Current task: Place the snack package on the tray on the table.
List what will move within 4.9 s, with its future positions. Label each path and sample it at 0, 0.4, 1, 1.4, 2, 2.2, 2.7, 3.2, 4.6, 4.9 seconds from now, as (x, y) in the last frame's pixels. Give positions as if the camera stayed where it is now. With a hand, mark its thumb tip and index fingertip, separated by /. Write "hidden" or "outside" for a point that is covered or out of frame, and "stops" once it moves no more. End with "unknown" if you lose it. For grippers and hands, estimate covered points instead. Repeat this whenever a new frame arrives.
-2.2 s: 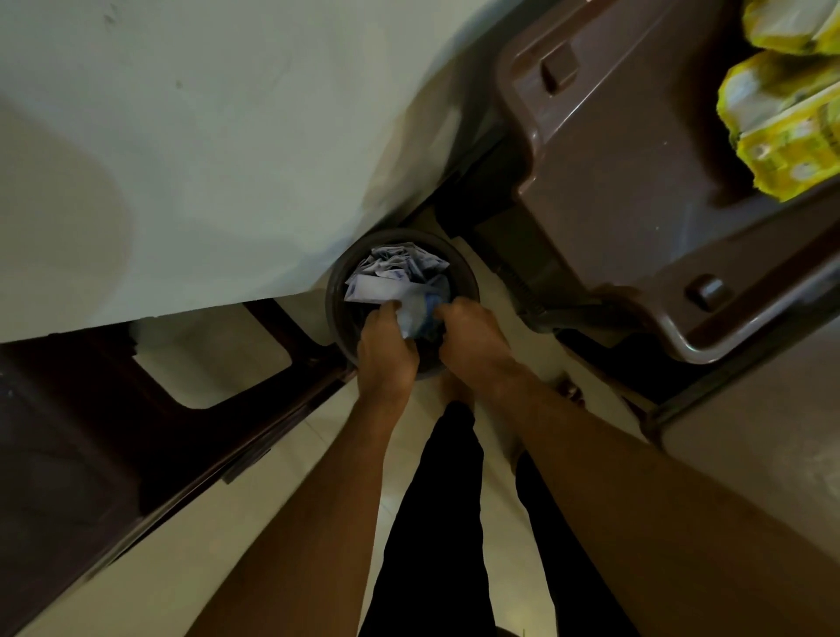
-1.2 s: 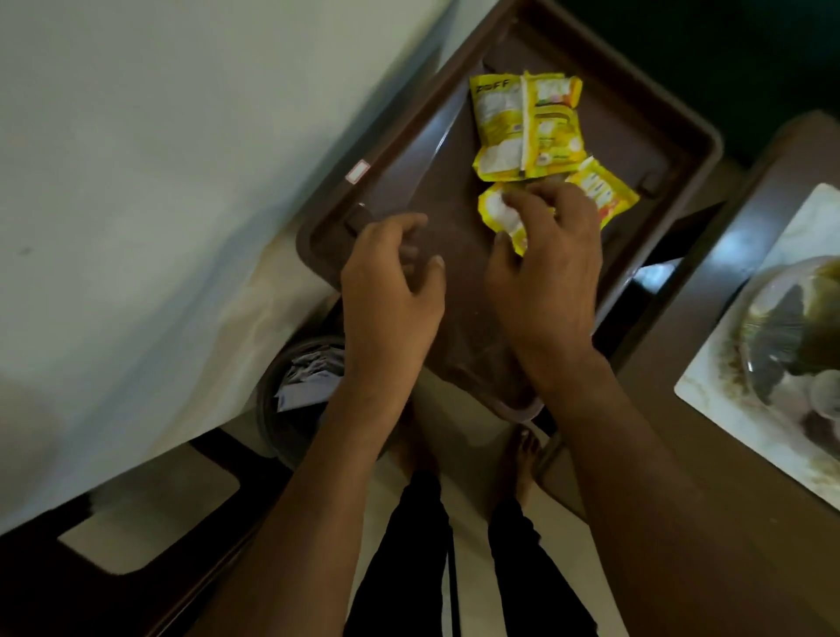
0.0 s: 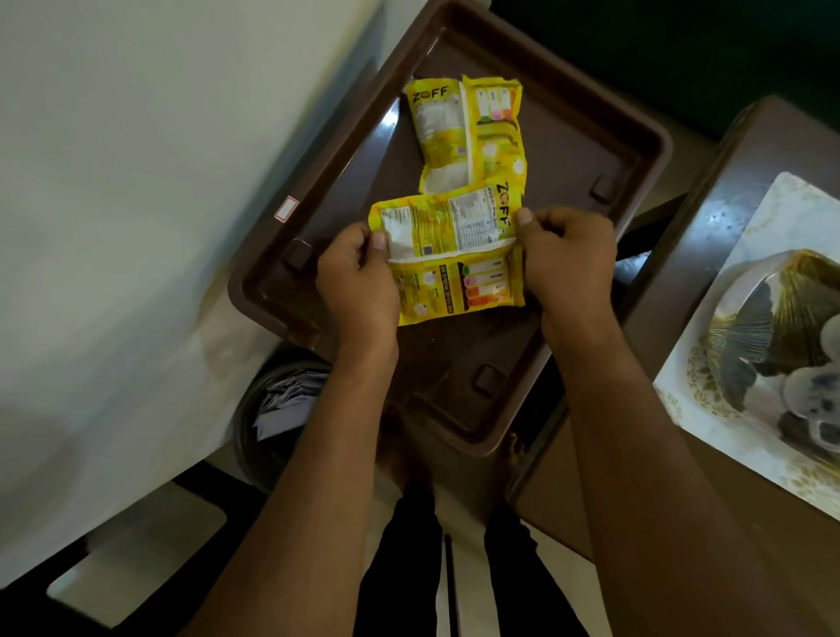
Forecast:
yellow Zoff soya chunks packet: (448, 253) (419, 222) (411, 286) (419, 294) (441, 303) (441, 303) (441, 303) (441, 303) (408, 305) (412, 306)
yellow Zoff soya chunks packet: (467, 134) (467, 134) (467, 134) (472, 144) (473, 163) (462, 187) (500, 215) (504, 214) (508, 234) (508, 249)
left hand: (377, 237)/(396, 230) (341, 205)/(384, 217) (357, 230)/(371, 237) (362, 235)/(344, 212) (444, 134)/(484, 169) (461, 188)/(458, 183) (505, 226)/(483, 195) (512, 232)/(491, 209) (387, 293)/(346, 271) (412, 299)/(351, 280)
right hand: (522, 207)/(510, 233) (484, 232)/(483, 236) (499, 230)/(510, 203) (482, 172)/(540, 169) (499, 219)/(487, 194) (464, 266)/(456, 238) (523, 197)/(566, 159) (513, 222)/(525, 204) (530, 216)/(523, 217) (531, 229)/(526, 231)

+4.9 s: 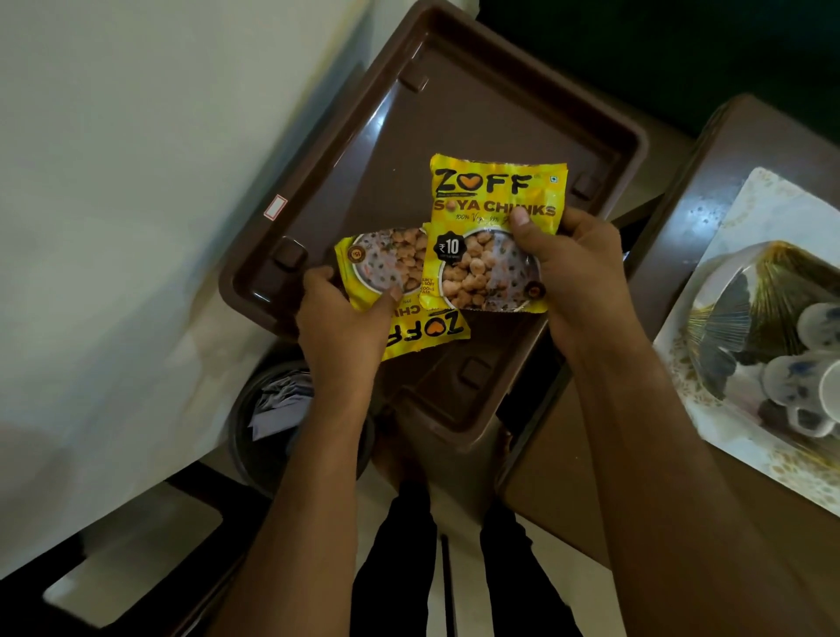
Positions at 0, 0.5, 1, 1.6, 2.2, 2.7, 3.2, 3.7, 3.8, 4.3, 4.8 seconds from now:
yellow Zoff soya chunks packet: (399, 292) (383, 287) (395, 265) (436, 261) (442, 266) (445, 264) (622, 253) outside outside (829, 315) (788, 320)
yellow Zoff soya chunks packet: (492, 236) (503, 244) (547, 248) (560, 261) (558, 264) (586, 270) (764, 291) outside outside outside outside
left hand: (400, 286)/(341, 269) (389, 279)/(363, 253) (414, 263)/(384, 235) (420, 295)/(413, 226) (443, 268)/(393, 217) (455, 252)/(419, 233) (609, 221)/(596, 213) outside/(824, 281) outside/(822, 281) (806, 278)/(801, 274) (778, 291)/(759, 274)
right hand: (512, 215)/(507, 217) (525, 220)/(519, 222) (536, 255)/(556, 231) (548, 266)/(566, 243) (548, 269)/(564, 249) (577, 276)/(587, 255) (756, 284)/(757, 266) outside outside outside outside

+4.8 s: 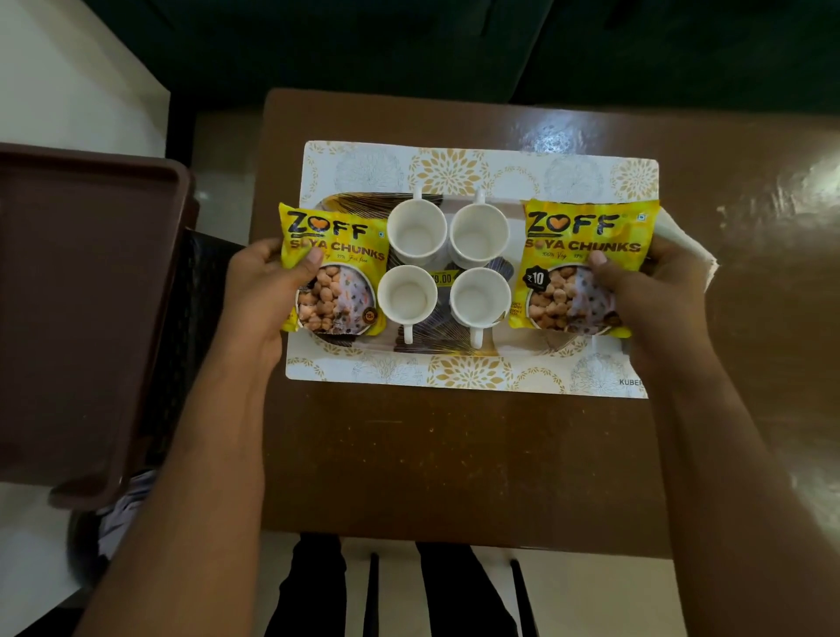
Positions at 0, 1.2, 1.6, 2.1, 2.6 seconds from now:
yellow Zoff soya chunks packet: (584, 267) (555, 268) stops
left hand: (320, 250)/(312, 241) (303, 232)/(289, 235) (310, 233)/(278, 224) (434, 321)/(392, 273) (431, 318)/(396, 270)
right hand: (593, 258)/(593, 241) (568, 261)/(585, 233) (558, 260)/(610, 228) (451, 320)/(497, 275) (459, 313)/(505, 278)

